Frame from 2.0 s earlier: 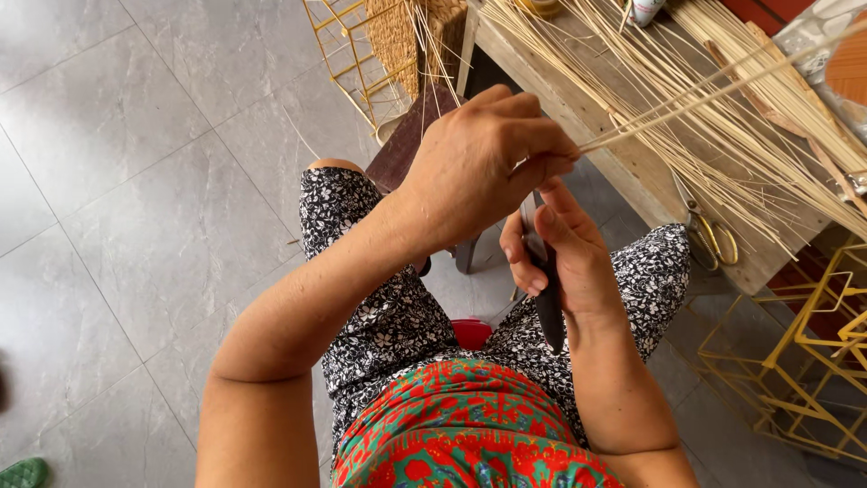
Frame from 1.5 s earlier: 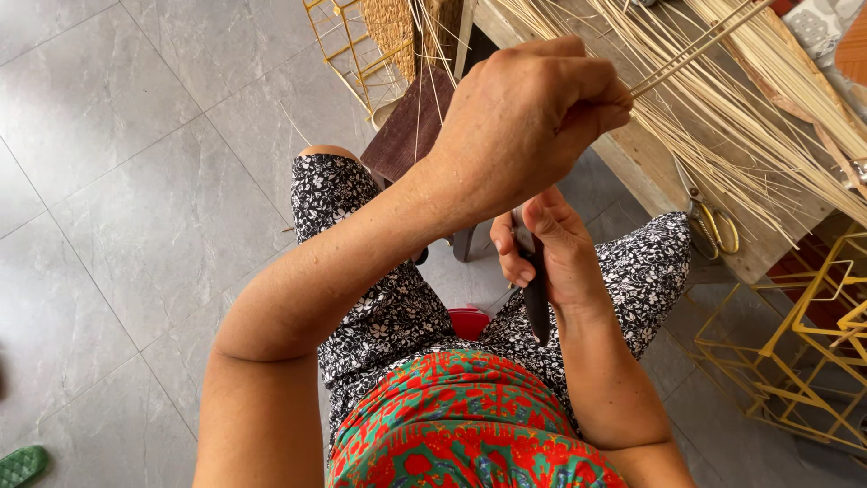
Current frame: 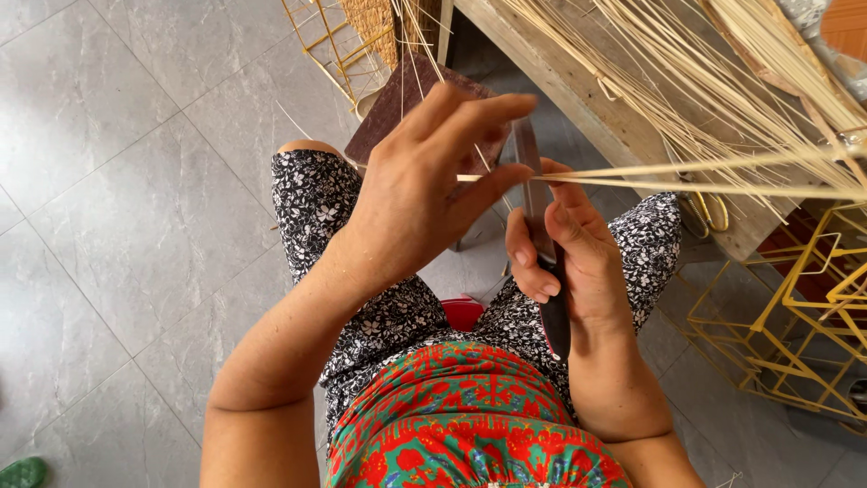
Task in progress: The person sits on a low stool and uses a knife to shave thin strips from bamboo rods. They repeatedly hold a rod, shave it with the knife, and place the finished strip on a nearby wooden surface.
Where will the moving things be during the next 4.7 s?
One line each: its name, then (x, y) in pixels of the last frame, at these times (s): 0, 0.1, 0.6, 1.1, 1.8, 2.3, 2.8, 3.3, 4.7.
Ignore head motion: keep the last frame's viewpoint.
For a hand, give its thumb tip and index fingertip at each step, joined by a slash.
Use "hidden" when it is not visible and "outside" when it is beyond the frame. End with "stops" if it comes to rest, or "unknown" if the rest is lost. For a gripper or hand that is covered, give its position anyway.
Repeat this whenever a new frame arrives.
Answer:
black-handled knife: (542, 241) (537, 241) (523, 262) (583, 197) (552, 222) (537, 229) (535, 234) (520, 241) (504, 246)
long bamboo strip: (596, 178) (592, 167) (659, 67) (643, 111) (555, 129) (539, 139) (521, 136) (494, 132) (476, 168)
left hand: (514, 180)/(511, 119) (530, 189)/(538, 136) (657, 79)/(621, 68) (557, 73)/(548, 49) (524, 180)/(526, 163) (512, 194)/(510, 179) (500, 186)/(502, 176) (492, 180)/(486, 175) (502, 50)/(474, 39)
right hand: (565, 205)/(533, 158) (559, 202)/(528, 156) (521, 190)/(492, 185) (611, 158)/(560, 131) (572, 192)/(545, 150) (555, 198)/(526, 156) (552, 205)/(522, 160) (531, 215)/(505, 161) (496, 212)/(472, 178)

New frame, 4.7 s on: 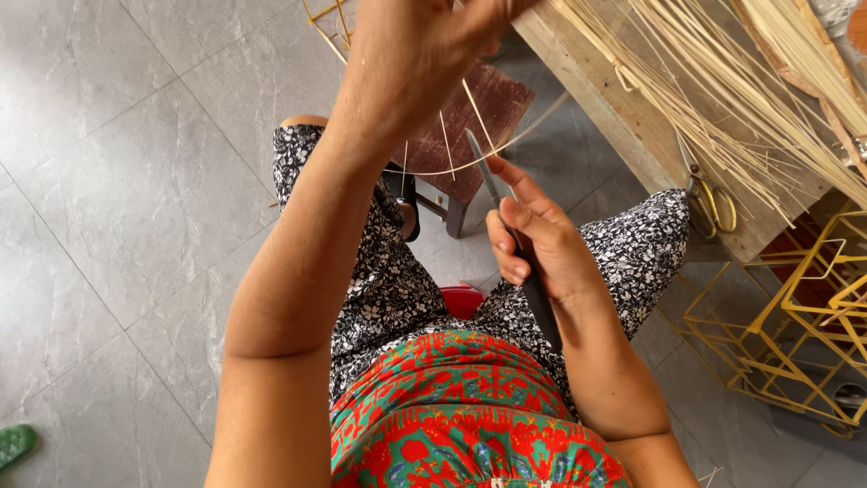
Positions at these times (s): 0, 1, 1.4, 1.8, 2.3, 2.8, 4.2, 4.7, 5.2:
black-handled knife: (515, 237) (540, 237) (536, 218) (525, 223) (568, 215) (593, 214) hidden (480, 133) (621, 64)
long bamboo strip: (490, 153) (584, 68) (555, 103) (641, 117) (629, 125) (632, 141) (665, 251) (488, 197) (486, 219)
thin bamboo sliver: hidden hidden hidden (510, 46) (410, 83) (446, 123) (425, 91) (449, 104) (565, 92)
left hand: (532, 26)/(501, 13) (574, 84)/(568, 74) (547, 54)/(551, 43) (516, 83)/(520, 73) (389, 86)/(397, 74) (461, 173)/(475, 180) (465, 159)/(473, 156) (511, 211)/(519, 212) (518, 251)/(530, 242)
right hand: (510, 201)/(485, 164) (539, 176)/(513, 134) (544, 177)/(514, 133) (530, 176)/(501, 142) (588, 183)/(562, 142) (619, 196)/(599, 142) (465, 255)/(449, 224) (479, 150)/(491, 133) (589, 59)/(605, 35)

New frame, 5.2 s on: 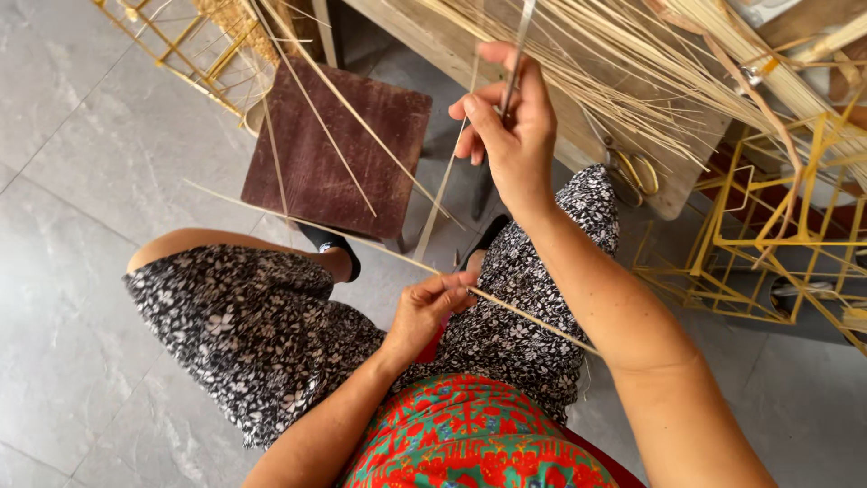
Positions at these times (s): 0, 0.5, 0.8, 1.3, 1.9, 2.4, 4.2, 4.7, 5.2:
black-handled knife: (507, 102) (484, 85) (498, 31) (506, 210) (418, 267) (450, 287) (621, 138) (469, 350) (496, 305)
long bamboo strip: (420, 266) (446, 292) (419, 260) (403, 230) (416, 251) (407, 265) hidden outside (322, 300)
thin bamboo sliver: (457, 142) (428, 113) hidden hidden hidden hidden hidden hidden hidden
left hand: (462, 291)/(471, 275) (498, 361)/(525, 333) (495, 351)/(520, 330) (468, 297)/(466, 290) (379, 270)/(366, 246) (361, 200)/(361, 175) unknown
right hand: (471, 103)/(480, 73) (472, 90)/(479, 81) (490, 39)/(502, 45) (429, 140)/(422, 144) (425, 270)/(414, 261) (425, 284)/(405, 268) (572, 117)/(576, 89) (446, 297)/(403, 248) (505, 314)/(481, 241)

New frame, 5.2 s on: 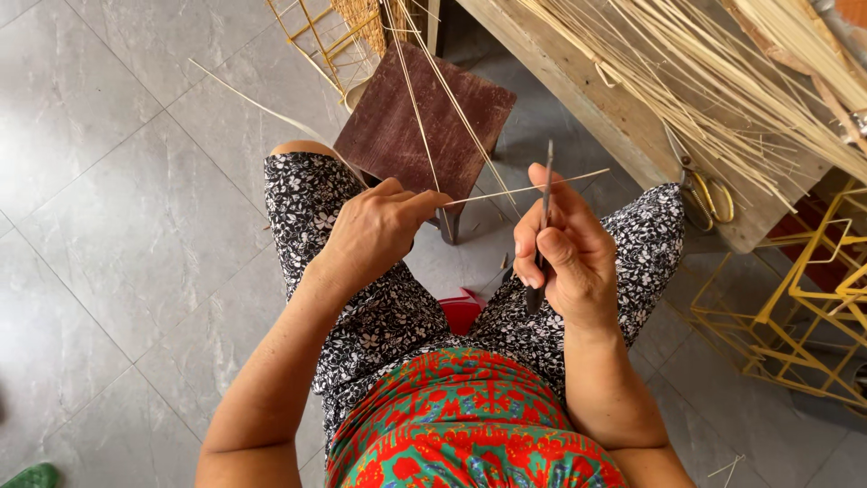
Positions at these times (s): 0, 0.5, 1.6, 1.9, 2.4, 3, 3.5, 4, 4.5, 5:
black-handled knife: (543, 228) (511, 251) (524, 262) (523, 264) (519, 271) (519, 266) (512, 266) (539, 254) (613, 214) (606, 223)
long bamboo strip: (393, 201) (353, 193) (354, 209) (351, 211) (347, 211) (352, 210) (354, 211) (353, 210) (427, 213) (354, 139)
left hand: (424, 214)/(447, 197) (488, 217)/(491, 190) (488, 249)/(501, 199) (484, 248)/(501, 202) (478, 247)/(496, 203) (468, 240)/(500, 198) (481, 241)/(488, 196) (476, 225)/(483, 194) (474, 211)/(474, 198) (418, 153)/(421, 143)
right hand: (551, 233)/(543, 170) (522, 247)/(509, 191) (549, 267)/(529, 195) (548, 270)/(528, 198) (545, 275)/(526, 206) (546, 265)/(523, 204) (538, 259)/(513, 198) (560, 257)/(528, 182) (633, 229)/(619, 166) (632, 226)/(615, 161)

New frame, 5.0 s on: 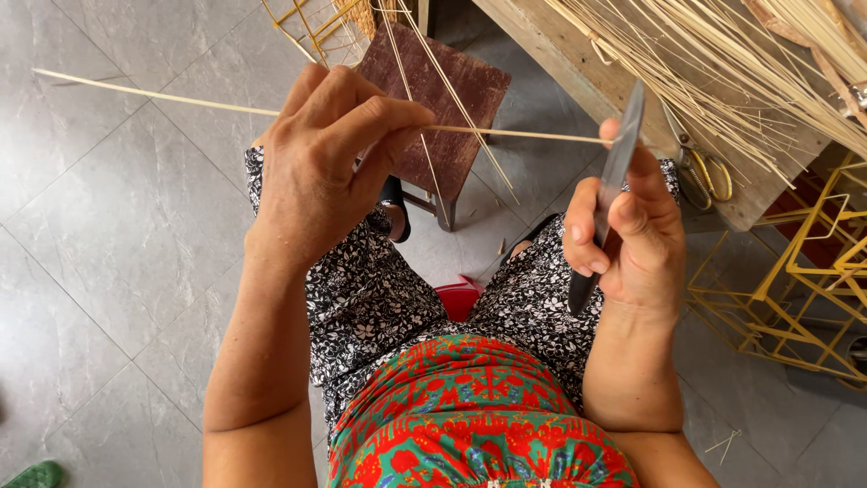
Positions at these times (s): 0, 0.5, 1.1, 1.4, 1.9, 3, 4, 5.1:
black-handled knife: (608, 201) (520, 194) (323, 314) (329, 360) (350, 351) (630, 184) (547, 229) (649, 137)
long bamboo strip: (345, 119) (307, 199) (273, 252) (255, 346) (251, 314) (460, 156) (479, 191) (419, 215)
left hand: (413, 132)/(416, 121) (471, 168)/(467, 156) (570, 354)/(570, 350) (573, 367)/(573, 365) (535, 363)/(535, 360) (412, 200)/(425, 178) (500, 195)/(496, 185) (386, 232)/(398, 230)
right hand: (635, 202)/(617, 136) (521, 213)/(521, 160) (368, 336)/(334, 296) (317, 397)/(286, 360) (314, 399)/(289, 367) (657, 186)/(621, 135) (557, 212)/(532, 169) (670, 118)/(644, 105)

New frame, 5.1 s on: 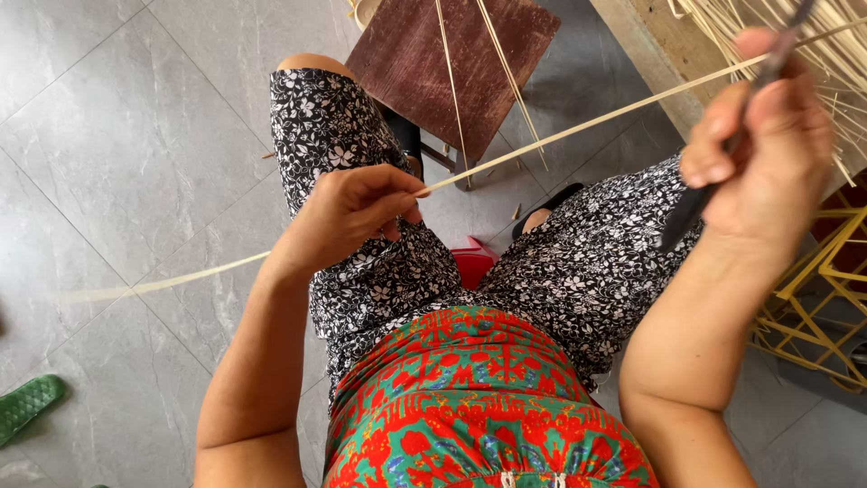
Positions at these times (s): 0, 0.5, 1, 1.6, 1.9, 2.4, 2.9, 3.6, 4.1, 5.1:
black-handled knife: (745, 115) (559, 202) (561, 223) (534, 216) (502, 223) (657, 141) (490, 215) (520, 204) (513, 232) (551, 236)
long bamboo strip: (454, 179) (480, 199) (464, 219) (445, 214) (461, 206) (453, 195) (504, 154) (489, 180) (519, 151) (591, 153)
left hand: (413, 194)/(426, 192) (474, 204)/(492, 190) (454, 228)/(470, 223) (430, 217)/(445, 208) (444, 215)/(453, 212) (363, 240)/(367, 240) (431, 230)/(437, 228) (458, 231)/(464, 202) (466, 187)/(466, 147) (500, 223)/(526, 156)
right hand: (783, 94)/(748, 73) (561, 188)/(529, 158) (557, 201)/(537, 151) (532, 195)/(524, 145) (504, 219)/(481, 179) (680, 124)/(661, 91) (492, 212)/(469, 174) (516, 184)/(491, 154) (507, 218)/(478, 203) (572, 236)/(561, 149)

